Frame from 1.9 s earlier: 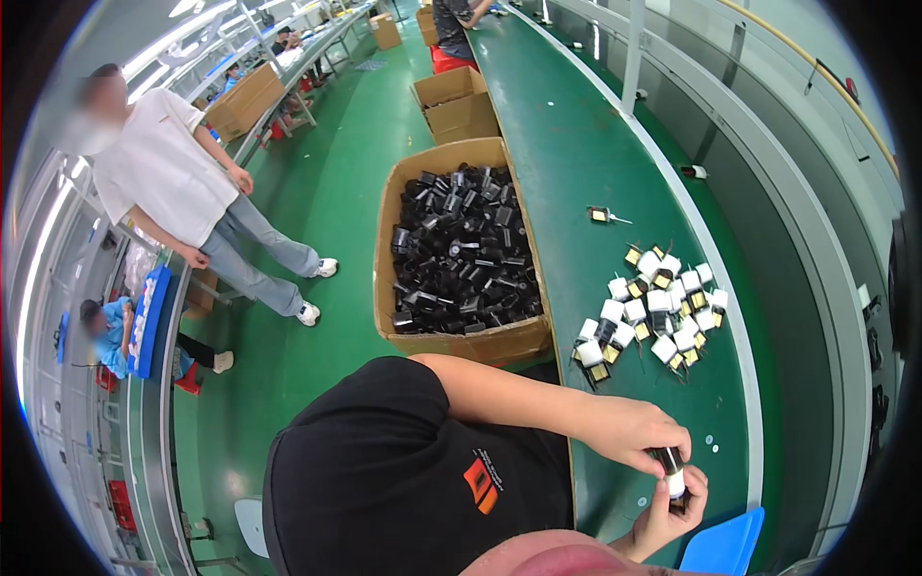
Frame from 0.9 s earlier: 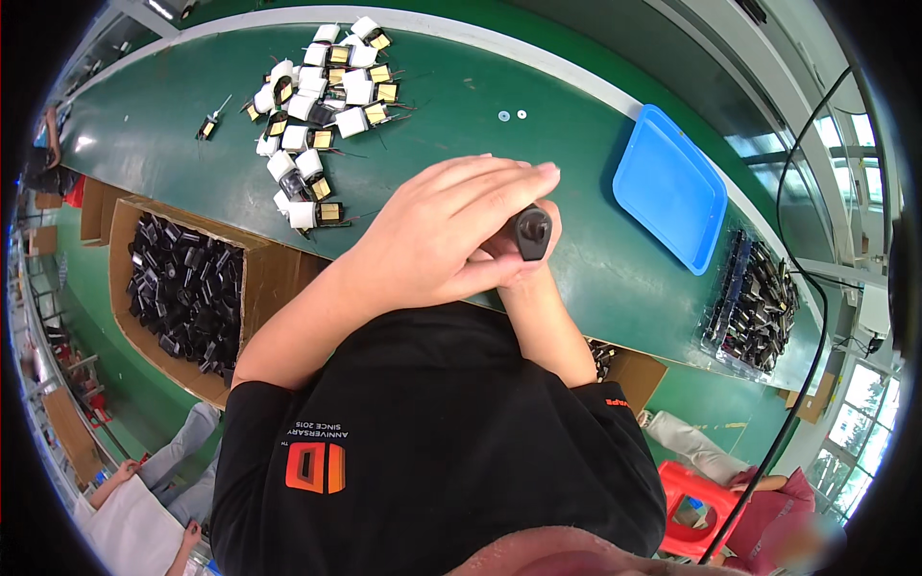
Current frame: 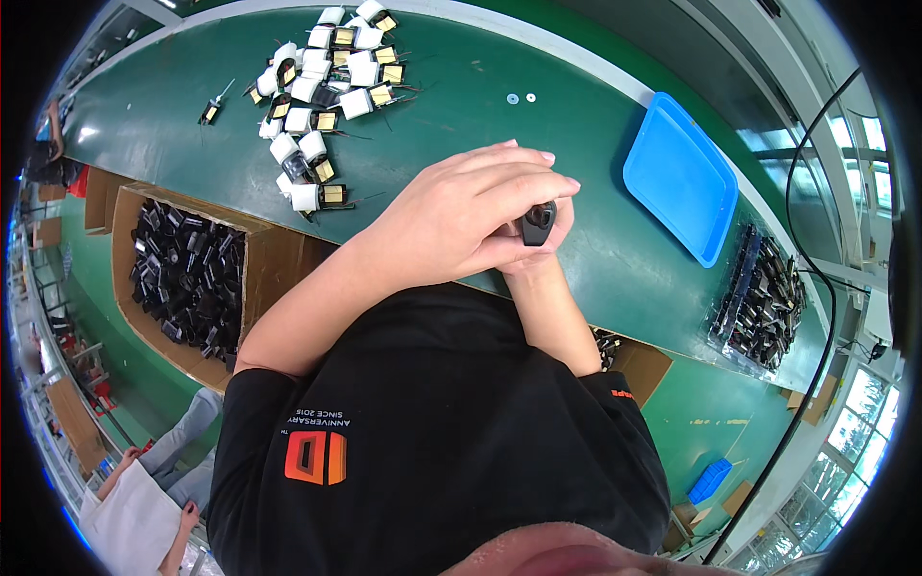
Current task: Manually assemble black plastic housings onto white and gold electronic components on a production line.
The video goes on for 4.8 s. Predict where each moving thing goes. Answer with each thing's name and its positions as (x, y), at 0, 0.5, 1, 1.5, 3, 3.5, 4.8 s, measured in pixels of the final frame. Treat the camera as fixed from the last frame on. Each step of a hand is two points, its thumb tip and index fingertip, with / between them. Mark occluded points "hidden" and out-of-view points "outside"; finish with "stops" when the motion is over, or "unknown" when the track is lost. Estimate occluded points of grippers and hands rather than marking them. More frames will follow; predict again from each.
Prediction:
black plastic housing: (537, 223) (510, 201) (532, 195) (521, 207) hidden hidden hidden
black plastic housing: hidden hidden hidden hidden hidden (200, 242) (433, 165)
white and gold electronic component: (166, 19) (166, 19) (166, 19) (166, 19) (166, 19) outside (504, 183)
left hand: (541, 244)/(566, 186) (511, 220)/(527, 109) (508, 221)/(521, 138) (526, 243)/(523, 134) (243, 261)/(229, 247) (185, 239)/(192, 228) (431, 181)/(446, 134)
right hand: (532, 177)/(501, 150) (518, 225)/(495, 146) (556, 224)/(508, 155) (511, 246)/(518, 166) outside outside (489, 195)/(493, 162)

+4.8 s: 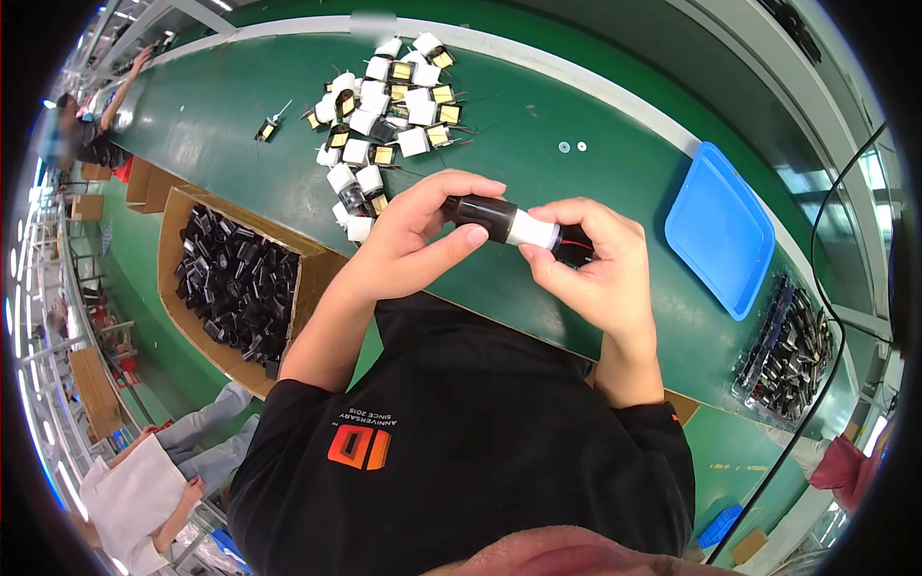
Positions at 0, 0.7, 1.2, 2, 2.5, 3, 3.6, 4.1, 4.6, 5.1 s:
black plastic housing: (483, 217) (520, 232) (583, 263) (560, 254) (575, 250) hidden hidden hidden hidden hidden
white and gold electronic component: (547, 236) (560, 232) hidden hidden (557, 217) hidden hidden hidden hidden hidden
black plastic housing: hidden hidden hidden hidden hidden hidden hidden (251, 270) (233, 279) (362, 195)
white and gold electronic component: outside outside outside outside outside outside outside outside outside (416, 112)
left hand: (480, 232)/(497, 189) (525, 270)/(540, 201) (579, 284)/(598, 235) (548, 281)/(566, 188) (572, 290)/(570, 165) (218, 199)/(210, 180) (267, 257)/(255, 236) (239, 282)/(240, 267) (217, 281)/(226, 251) (352, 211)/(362, 163)
right hand: (532, 249)/(539, 219) (555, 243)/(561, 204) (594, 240)/(577, 207) (550, 292)/(558, 206) (560, 295)/(580, 209) (610, 440)/(608, 423) (607, 349)/(592, 331) outside/(480, 0) outside (504, 126)/(467, 96)

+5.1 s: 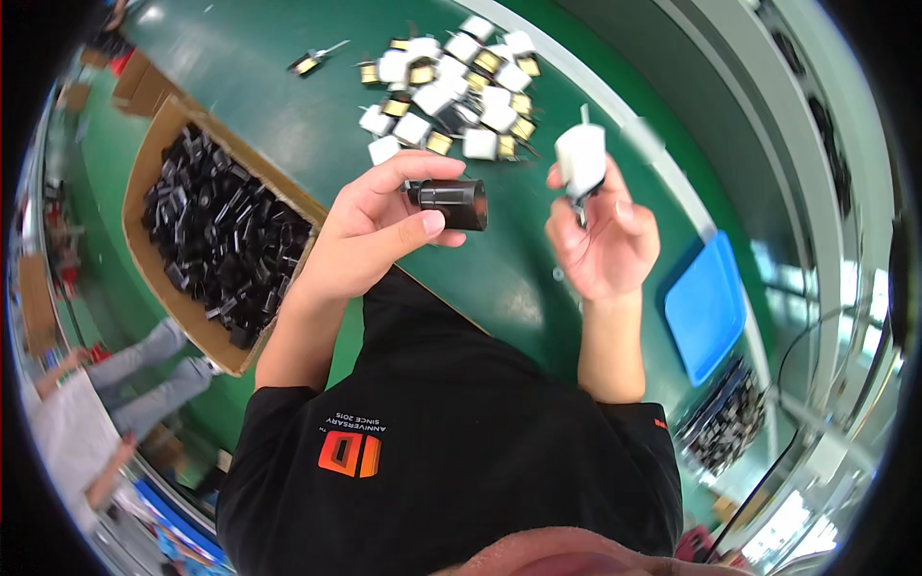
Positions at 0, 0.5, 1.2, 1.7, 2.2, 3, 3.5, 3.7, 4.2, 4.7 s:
black plastic housing: (451, 203) (547, 270) (555, 289) (562, 287) (546, 267) (575, 263) (607, 286) (604, 298) stops
white and gold electronic component: (582, 164) (636, 332) (635, 341) (606, 336) (561, 332) (567, 341) hidden hidden hidden hidden
left hand: (437, 218)/(461, 165) (532, 268)/(565, 239) (543, 298)/(575, 269) (552, 300)/(579, 278) (535, 281)/(560, 255) (564, 321)/(595, 263) (599, 331)/(640, 289) (598, 327)/(653, 293) stops
right hand: (618, 195)/(590, 144) (587, 317)/(605, 288) (583, 314)/(596, 292) (571, 302)/(591, 275) (570, 275)/(580, 244) (609, 262)/(590, 218) (599, 239)/(581, 221) (612, 255)/(589, 236) (609, 269)/(603, 251) (603, 263)/(601, 248)

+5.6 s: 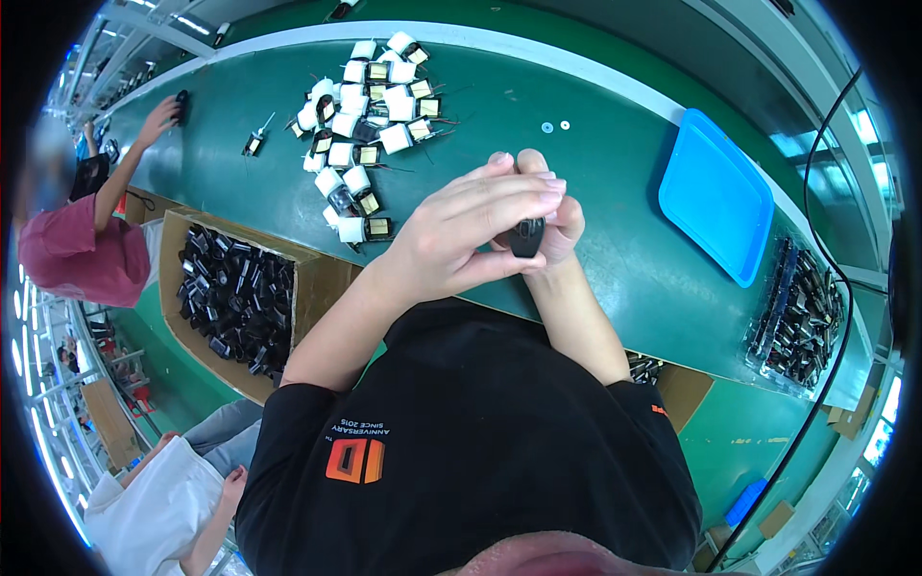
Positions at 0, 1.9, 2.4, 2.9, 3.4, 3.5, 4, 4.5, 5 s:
black plastic housing: (527, 233) (636, 382) hidden hidden hidden hidden hidden hidden hidden
black plastic housing: hidden hidden hidden (248, 256) (221, 257) (224, 265) (298, 221) (458, 197) hidden
white and gold electronic component: (343, 7) (343, 7) (343, 7) (343, 7) outside outside (375, 169) (471, 224) hidden
left hand: (536, 262)/(553, 195) (354, 254)/(333, 200) (291, 266)/(269, 253) (250, 268)/(250, 278) (222, 284)/(215, 254) (229, 278)/(216, 248) (285, 253)/(294, 195) (438, 245)/(415, 175) (278, 296)/(259, 281)
right hand: (537, 201)/(533, 177) (630, 390)/(626, 344) (617, 387)/(617, 384) (480, 10)/(492, 26) outside outside (537, 175)/(545, 128) (480, 256)/(469, 216) outside

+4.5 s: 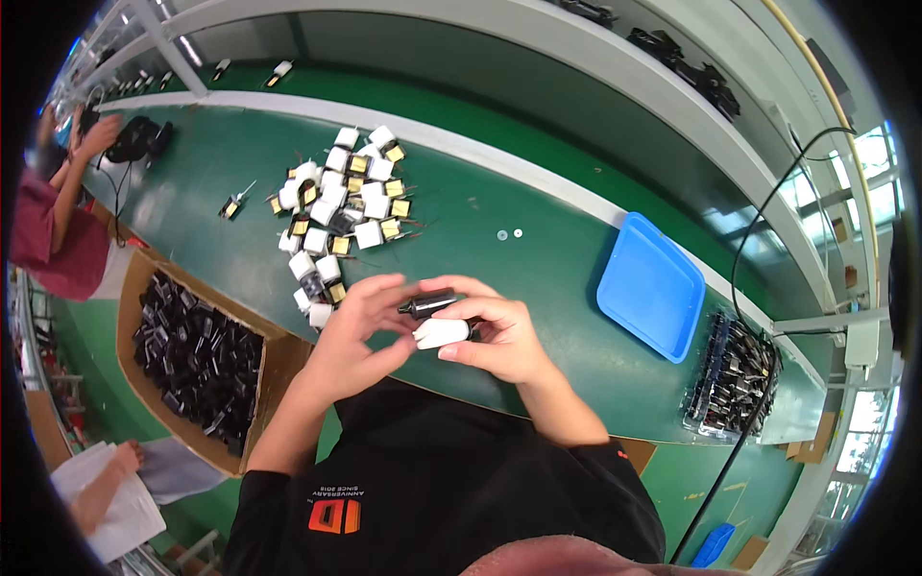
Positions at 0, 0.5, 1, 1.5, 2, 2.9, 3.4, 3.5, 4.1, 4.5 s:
white and gold electronic component: (447, 333) (644, 26) (531, 213) (451, 342) (435, 346) (496, 338) (491, 334) (494, 329) hidden hidden
black plastic housing: hidden hidden hidden hidden (239, 357) (442, 337) (449, 336) (456, 333) (533, 347) (528, 344)
left hand: (408, 342)/(393, 279) (236, 365)/(218, 346) (242, 377)/(238, 360) (256, 369)/(238, 336) (248, 357)/(242, 328) (437, 357)/(460, 319) (450, 357)/(471, 313) (459, 361)/(479, 310) (526, 369)/(541, 320) (525, 367)/(537, 318)
right hand: (446, 355)/(440, 322) (641, 36)/(642, 29) (610, 194)/(620, 157) (528, 315)/(536, 285) (499, 328)/(508, 299) (483, 352)/(488, 327) (473, 345)/(479, 320) (481, 342)/(484, 313) (521, 319)/(504, 302) (534, 320)/(521, 303)

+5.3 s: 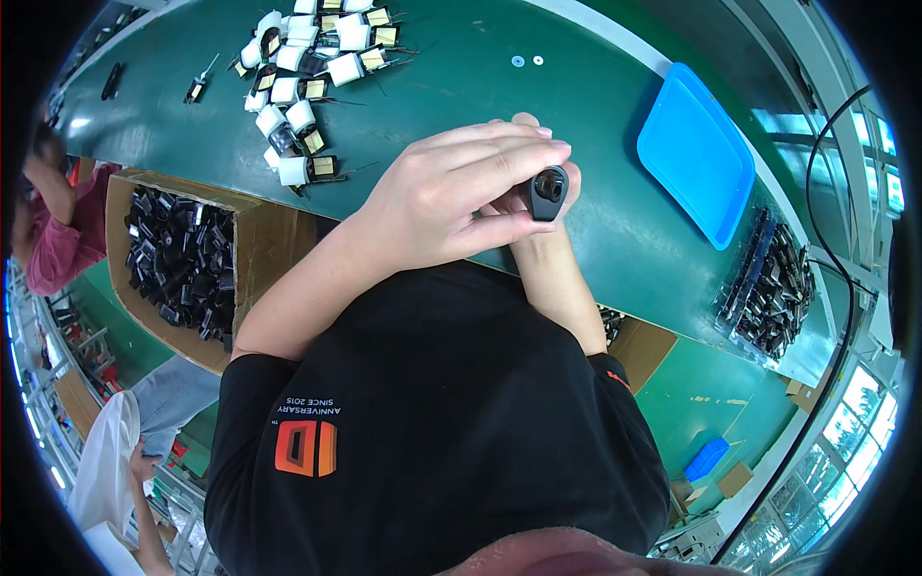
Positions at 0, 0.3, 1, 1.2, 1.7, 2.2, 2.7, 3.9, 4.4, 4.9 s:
white and gold electronic component: hidden hidden hidden (503, 118) (554, 226) hidden hidden hidden hidden hidden
black plastic housing: (547, 192) (547, 190) (508, 176) (543, 162) (576, 281) hidden hidden hidden hidden hidden
black plastic housing: hidden hidden hidden hidden hidden hidden (214, 243) (398, 147) (435, 168) (467, 180)
white and gold electronic component: hidden hidden hidden hidden hidden outside outside (510, 161) (519, 168) (527, 175)
left hand: (535, 223)/(562, 150) (542, 226)/(563, 155) (508, 195)/(533, 127) (519, 212)/(521, 69) (490, 252)/(480, 94) (218, 248)/(197, 227) (220, 247)/(217, 238) (394, 174)/(397, 107) (437, 198)/(453, 144) (476, 227)/(492, 138)
right hand: (555, 174)/(539, 141) (551, 178)/(537, 138) (510, 205)/(531, 105) (537, 206)/(522, 107) (584, 308)/(572, 243) (587, 355)/(589, 345) outside (487, 175)/(494, 131) (492, 187)/(492, 155) (521, 170)/(516, 143)

